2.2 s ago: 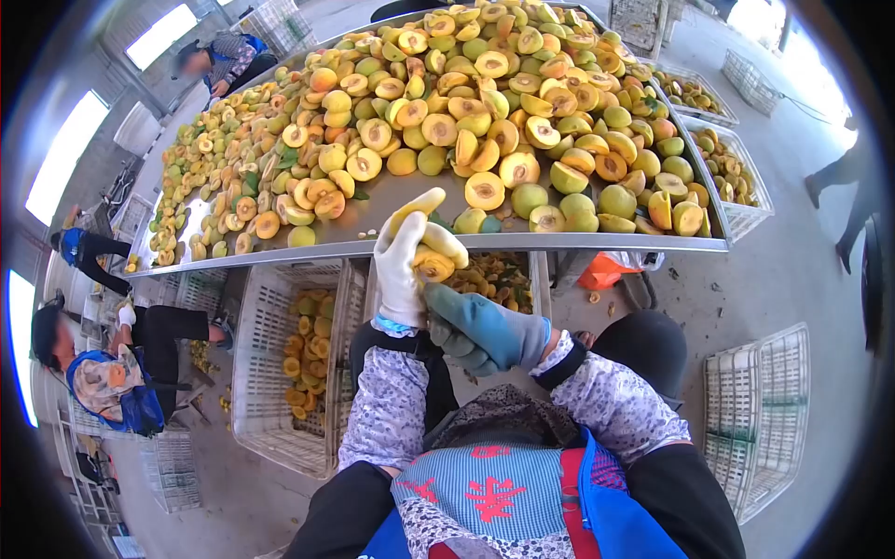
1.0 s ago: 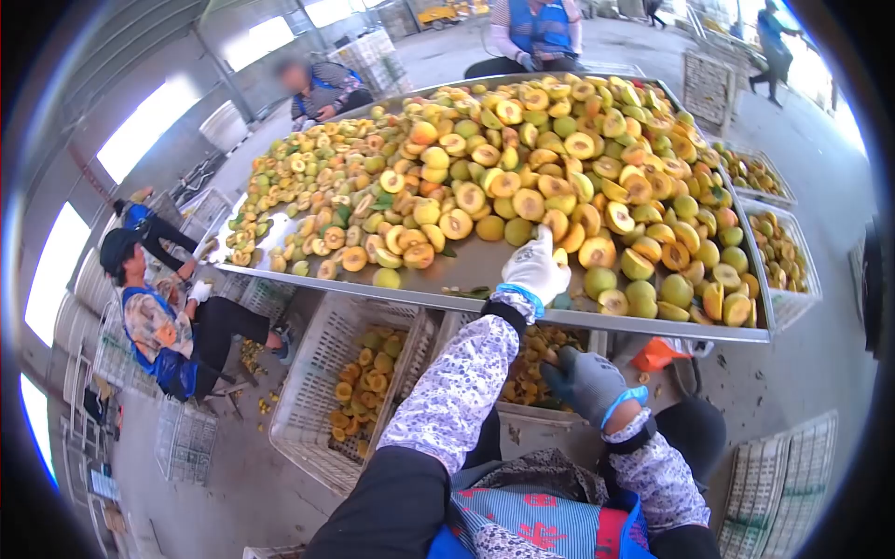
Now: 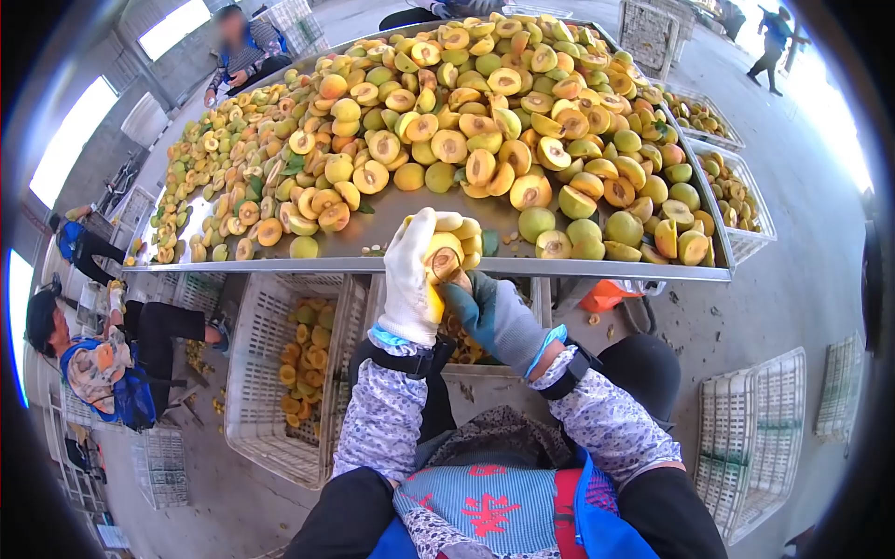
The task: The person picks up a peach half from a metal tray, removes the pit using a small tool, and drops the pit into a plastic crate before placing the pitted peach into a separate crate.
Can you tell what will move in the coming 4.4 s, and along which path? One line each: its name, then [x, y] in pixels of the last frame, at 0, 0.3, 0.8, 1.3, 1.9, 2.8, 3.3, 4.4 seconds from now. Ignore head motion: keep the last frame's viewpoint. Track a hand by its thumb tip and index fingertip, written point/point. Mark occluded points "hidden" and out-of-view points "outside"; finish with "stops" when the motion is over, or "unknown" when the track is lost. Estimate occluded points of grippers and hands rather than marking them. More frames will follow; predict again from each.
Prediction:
small wooden-handled pitting tool: [456, 275] [459, 277] [445, 286] [462, 299] [479, 311] [477, 253] [463, 270] [465, 292]
yellow peach half: [442, 259] [445, 262] [448, 272] [367, 267] hidden hidden hidden hidden
green-skinned peach half: [474, 244] [474, 244] [474, 244] [474, 244] [476, 210] [452, 231] [454, 250] [469, 272]
left hand: [419, 215]/[450, 220] [426, 220]/[458, 213] [440, 233]/[470, 220] [339, 234]/[355, 211] [494, 233]/[480, 205] [422, 199]/[463, 194] [423, 208]/[459, 215] [454, 222]/[486, 216]
right hand: [446, 291]/[453, 298] [448, 289]/[456, 304] [452, 288]/[463, 343] [461, 324]/[482, 323] [473, 326]/[491, 326] [471, 270]/[476, 274] [451, 283]/[441, 297] [467, 294]/[470, 350]

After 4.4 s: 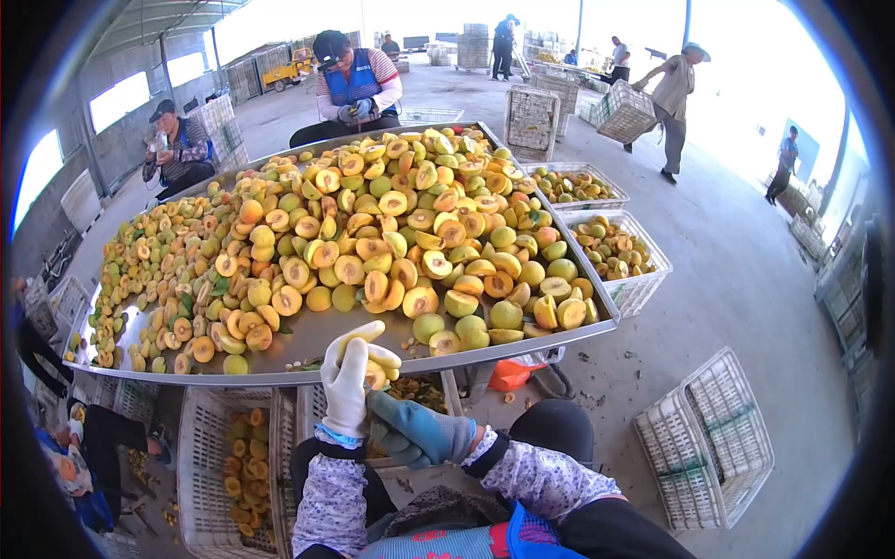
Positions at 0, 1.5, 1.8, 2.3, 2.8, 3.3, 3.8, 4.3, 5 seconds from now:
small wooden-handled pitting tool: [371, 390] [379, 367] [403, 347] [428, 326] [403, 356] [388, 386] [401, 371] [404, 370] [422, 321]
green-skinned peach half: [372, 375] [348, 367] [347, 374] [269, 409] [210, 446] hidden hidden hidden hidden
yellow-orange peach half: [420, 302] [420, 302] [420, 302] [420, 302] [420, 302] [420, 302] [420, 302] [384, 331] [389, 338]
left hand: [353, 337]/[378, 329] [341, 360]/[342, 346] [345, 366]/[351, 353] [257, 392]/[267, 379] [185, 432]/[208, 435] [226, 400]/[227, 394] [423, 265]/[412, 242] [384, 347]/[370, 316] [379, 325]/[393, 310]
right hand: [372, 391]/[383, 435] [367, 381]/[378, 375] [389, 360]/[398, 357] [414, 337]/[414, 346] [395, 373]/[403, 383] [383, 394]/[397, 394] [398, 379]/[400, 373] [399, 381]/[408, 377] [407, 340]/[411, 334]

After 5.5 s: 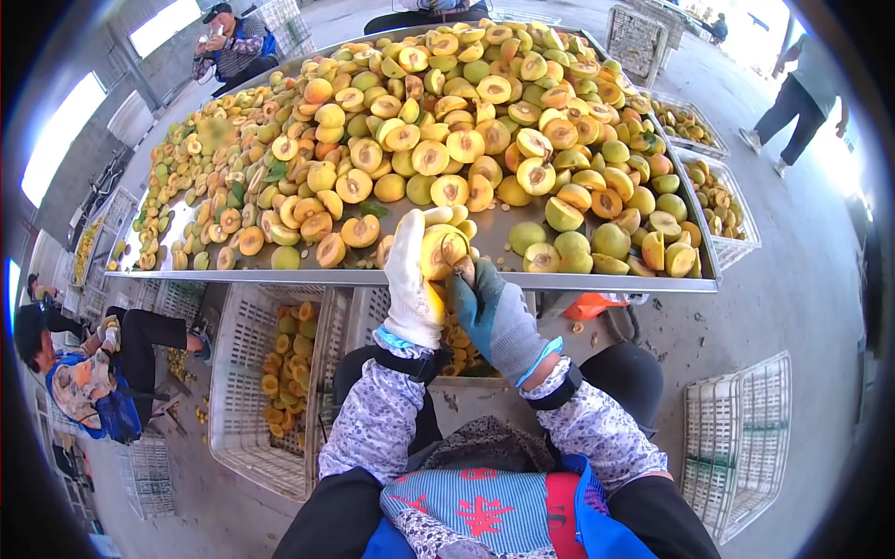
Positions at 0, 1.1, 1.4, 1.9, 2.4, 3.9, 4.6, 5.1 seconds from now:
small wooden-handled pitting tool: [460, 261] [452, 296] [452, 301] hidden hidden [447, 286] [435, 288] [436, 315]
yellow-orange peach half: [442, 252] [451, 270] [454, 276] [329, 268] hidden hidden hidden hidden
yellow peach half: [387, 250] [387, 250] [387, 250] [387, 250] [387, 250] [433, 269] [431, 277] [407, 266]
left hand: [407, 219]/[445, 211] [431, 217]/[459, 243] [449, 222]/[476, 264] [283, 230]/[325, 225] [392, 215]/[360, 195] [392, 228]/[440, 231] [407, 216]/[441, 254] [366, 216]/[405, 231]
right hand: [458, 282]/[465, 279] [436, 301]/[427, 302] [438, 301]/[434, 327] [462, 357]/[470, 350] [441, 341]/[457, 335] [437, 302]/[442, 298] [443, 299]/[446, 350] [431, 325]/[439, 354]

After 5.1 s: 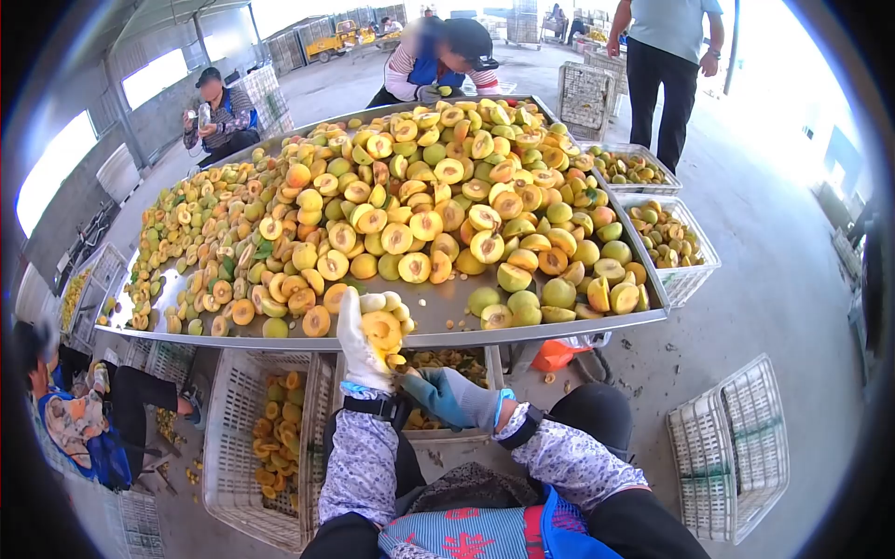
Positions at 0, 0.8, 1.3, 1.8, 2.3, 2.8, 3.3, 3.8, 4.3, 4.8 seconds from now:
small wooden-handled pitting tool: [407, 370] [420, 352] [428, 340] [420, 338] [411, 347] [410, 357] [411, 355] [413, 352] [414, 350] [417, 330]
yellow peach half: hidden [390, 312] [403, 316] [397, 323] [402, 332] [409, 343] [342, 340] hidden hidden hidden
yellow-orange peach half: [336, 298] [336, 298] [336, 298] [336, 298] [336, 298] [336, 298] [336, 298] [336, 298] [366, 291] [398, 323]
left hand: [345, 291]/[376, 302] [402, 314]/[384, 303] [404, 290]/[402, 287] [371, 294]/[400, 282] [381, 295]/[405, 285] [401, 306]/[419, 295] [316, 308]/[332, 290] [283, 317]/[276, 309] [375, 280]/[374, 273] [367, 297]/[396, 286]
right hand: [403, 378]/[412, 403] [423, 400]/[432, 394] [423, 349]/[429, 349] [419, 349]/[426, 349] [404, 353]/[403, 378] [410, 357]/[411, 399] [426, 394]/[444, 394] [412, 401]/[429, 400] [410, 358]/[416, 358] [413, 343]/[419, 345]

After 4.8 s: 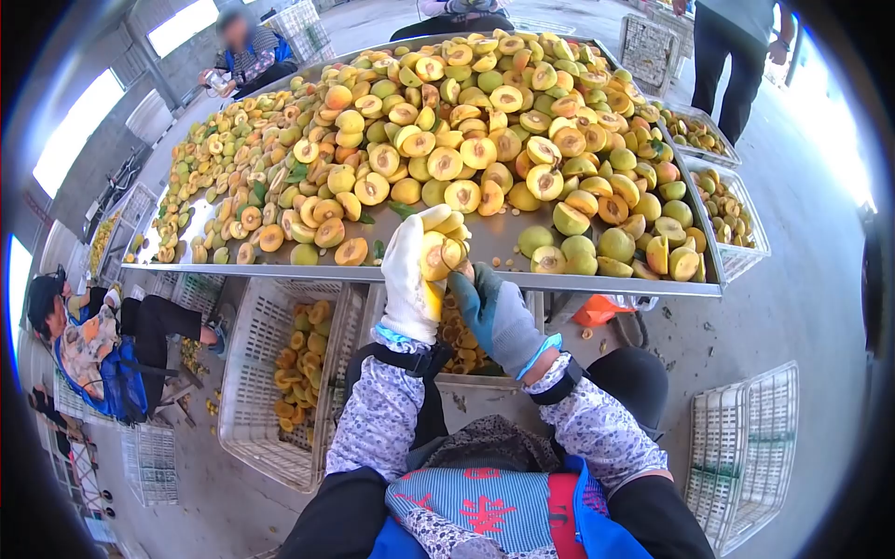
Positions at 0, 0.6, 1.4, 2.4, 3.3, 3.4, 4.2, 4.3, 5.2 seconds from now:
small wooden-handled pitting tool: [461, 266] [443, 289] [443, 293] hidden [454, 279] [453, 279] [444, 298] [441, 302] [428, 295]
yellow-orange peach half: [351, 252] [351, 252] [351, 252] [351, 252] [438, 259] [433, 259] [433, 281] stops
left hand: [408, 223]/[441, 214] [404, 221]/[430, 209] [404, 226]/[441, 218] [282, 268]/[282, 268] [426, 228]/[444, 220] [402, 221]/[438, 218] [410, 229]/[443, 249] [409, 231]/[444, 249] [409, 229]/[429, 260]
right hand: [455, 280]/[462, 282] [435, 299]/[432, 300] [434, 298]/[429, 325] [468, 317]/[480, 316] [445, 292]/[450, 291] [444, 292]/[451, 293] [436, 309]/[440, 308] [429, 310]/[421, 317] [436, 311]/[451, 361]

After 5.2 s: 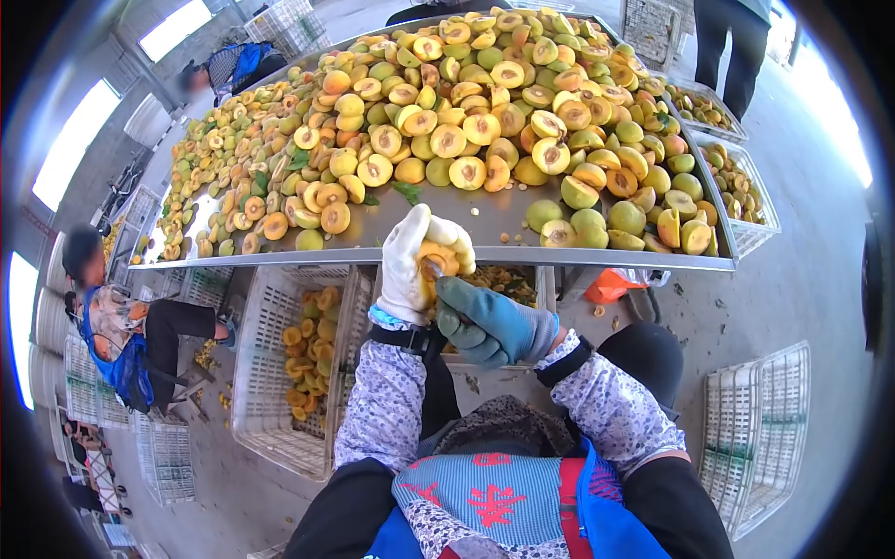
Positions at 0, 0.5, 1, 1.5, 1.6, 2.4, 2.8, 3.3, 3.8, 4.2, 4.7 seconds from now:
left hand: [413, 205]/[435, 236] [292, 225]/[281, 223] [403, 208]/[386, 222] [528, 234]/[510, 246] [523, 231]/[511, 239] [540, 211]/[535, 199] [496, 247]/[487, 241] [521, 63]/[490, 58] [531, 69]/[508, 64] [511, 102]/[489, 88] [401, 176]/[387, 156]
right hand: [444, 289]/[461, 339] [461, 320]/[477, 321] [471, 332]/[487, 333] [484, 356]/[504, 357] [488, 354]/[508, 356] [493, 354]/[509, 353] [496, 358]/[507, 355] [575, 76]/[581, 72] [549, 64]/[558, 56] [514, 91]/[518, 80] [457, 120]/[454, 89]

